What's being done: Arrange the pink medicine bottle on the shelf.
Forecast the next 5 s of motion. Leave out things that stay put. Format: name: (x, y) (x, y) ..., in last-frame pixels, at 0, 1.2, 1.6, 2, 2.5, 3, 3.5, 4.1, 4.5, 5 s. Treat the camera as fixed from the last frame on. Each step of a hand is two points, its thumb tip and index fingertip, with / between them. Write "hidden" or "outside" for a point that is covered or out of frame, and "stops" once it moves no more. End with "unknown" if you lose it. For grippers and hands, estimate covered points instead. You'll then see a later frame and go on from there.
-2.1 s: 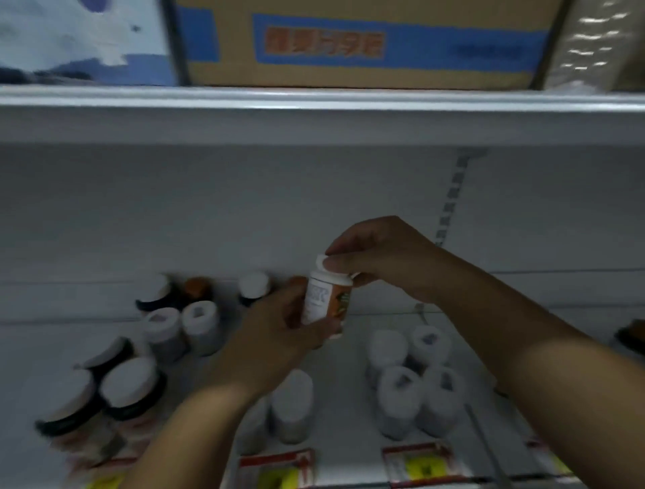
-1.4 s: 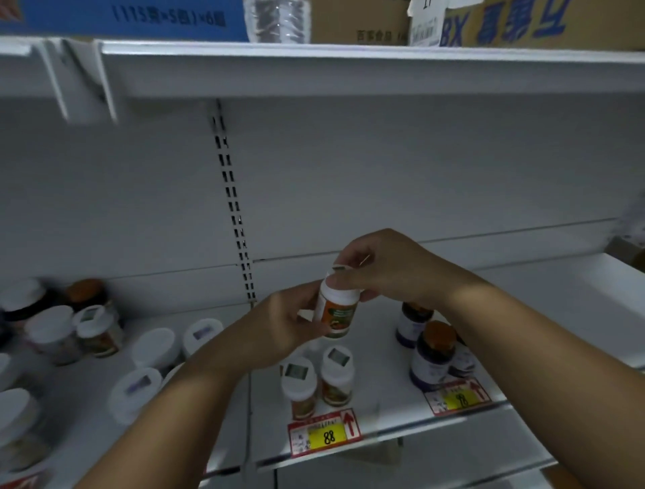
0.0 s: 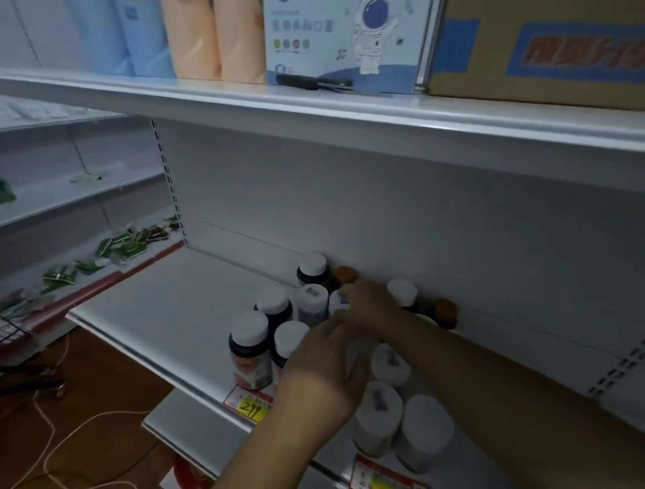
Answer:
white bottle with blue logo: (341, 303) outside outside (548, 385) (546, 388) stops
white bottle with gold label and barcode lid: (312, 303) (312, 303) (312, 303) (312, 303) (312, 303) (325, 293) (441, 354) (434, 379) stops
brown bottle with orange cap: (346, 277) (346, 277) (346, 277) (346, 277) (346, 277) (346, 277) (346, 277) (346, 277) (346, 277) (339, 296)
left hand: (369, 353)/(373, 322) outside (623, 437)/(612, 374) (518, 380)/(506, 354) (411, 341)/(411, 318) (318, 312)/(314, 271) (451, 396)/(444, 330) (393, 347)/(400, 339) (376, 323)/(383, 307) (339, 327)/(344, 310)
right hand: (339, 306)/(344, 298) outside outside (537, 374)/(544, 353) (380, 312)/(382, 302) (319, 277)/(332, 277) (470, 328)/(463, 336) (420, 379)/(437, 365) (383, 301)/(387, 298) (339, 283)/(349, 283)

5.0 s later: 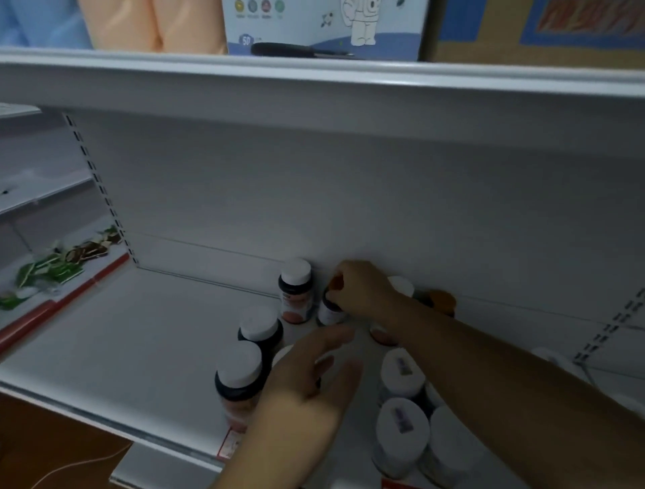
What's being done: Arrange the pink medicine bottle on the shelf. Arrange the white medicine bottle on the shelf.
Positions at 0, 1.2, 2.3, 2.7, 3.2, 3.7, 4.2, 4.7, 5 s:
brown bottle with orange cap: (332, 303) outside hidden hidden hidden hidden hidden hidden hidden
pink-label bottle with white cap: (296, 291) (296, 291) (296, 291) (297, 290) (309, 268) (325, 301) (308, 330) (311, 334) (311, 334)
pink-label bottle with white cap: (393, 305) (393, 305) (393, 305) (393, 305) (393, 305) (393, 305) (393, 305) (379, 287) (323, 261)
left hand: (357, 354)/(361, 333) outside outside (253, 302)/(254, 279) (309, 307)/(287, 240) (261, 262)/(263, 234) (280, 288)/(287, 264) (293, 294)/(295, 260) (334, 307)/(322, 249)
right hand: (329, 290)/(341, 288) outside outside (297, 272)/(299, 244) (335, 218)/(336, 228) (320, 271)/(330, 252) (298, 322)/(306, 296) (374, 269)/(390, 251) (357, 218)/(355, 231)

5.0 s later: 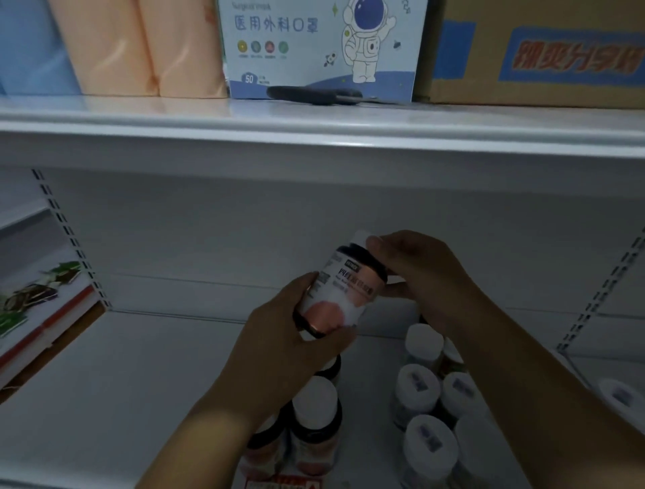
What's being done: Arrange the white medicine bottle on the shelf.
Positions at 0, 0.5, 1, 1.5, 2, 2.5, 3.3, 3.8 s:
pink-label bottle with white cap: (342, 289) (293, 268) (293, 326) stops
white bottle with gold label: (424, 346) (421, 345) (419, 345) (416, 345) (574, 378) outside (405, 350) (410, 354)
left hand: (358, 335)/(336, 276) (272, 305)/(258, 266) (261, 315)/(262, 297) (392, 336)/(390, 306) (619, 447)/(544, 360) outside/(613, 416) (395, 365)/(384, 338) (427, 357)/(434, 332)
right hand: (374, 244)/(366, 256) (300, 243)/(308, 225) (284, 319)/(290, 299) (426, 357)/(404, 325) (585, 337)/(562, 325) outside (404, 358)/(389, 326) (450, 348)/(450, 328)

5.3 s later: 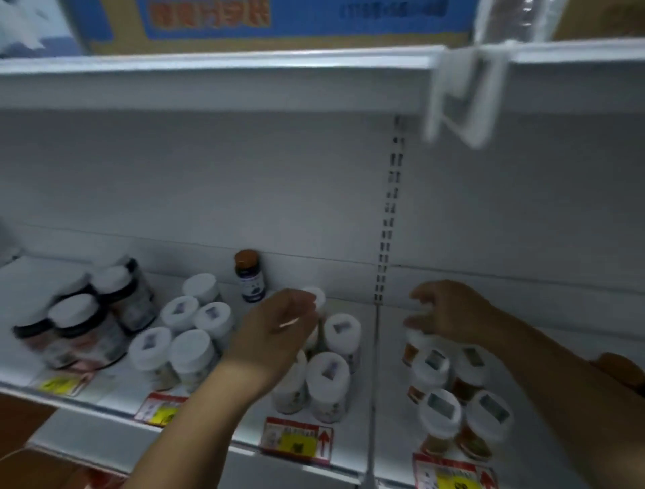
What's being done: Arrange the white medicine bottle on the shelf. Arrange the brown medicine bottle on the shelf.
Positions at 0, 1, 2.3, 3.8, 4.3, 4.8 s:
brown bottle with orange cap: (250, 275) (384, 303) (588, 348) stops
left hand: (315, 312)/(323, 303) (376, 289)/(359, 234) (628, 389)/(586, 358) (431, 362)/(436, 331) unknown
right hand: (402, 322)/(407, 299) (370, 244)/(391, 263) outside outside/(635, 327) unknown

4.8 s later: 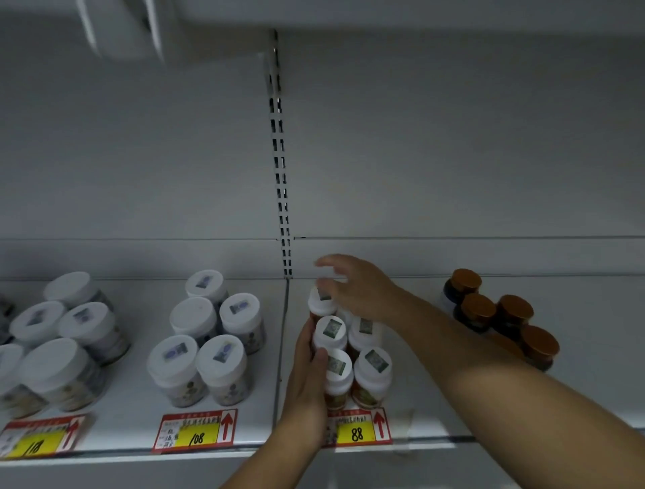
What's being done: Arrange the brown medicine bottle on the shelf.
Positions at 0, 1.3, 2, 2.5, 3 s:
small white bottle with orange label: (322, 303) (336, 310) stops
left hand: (327, 339)/(323, 309) (168, 329)/(194, 307) (165, 326)/(180, 306) outside outside/(28, 309)
right hand: (320, 280)/(316, 266) (235, 326)/(230, 313) (197, 283)/(199, 272) (7, 315)/(37, 277) (83, 326)/(102, 312)

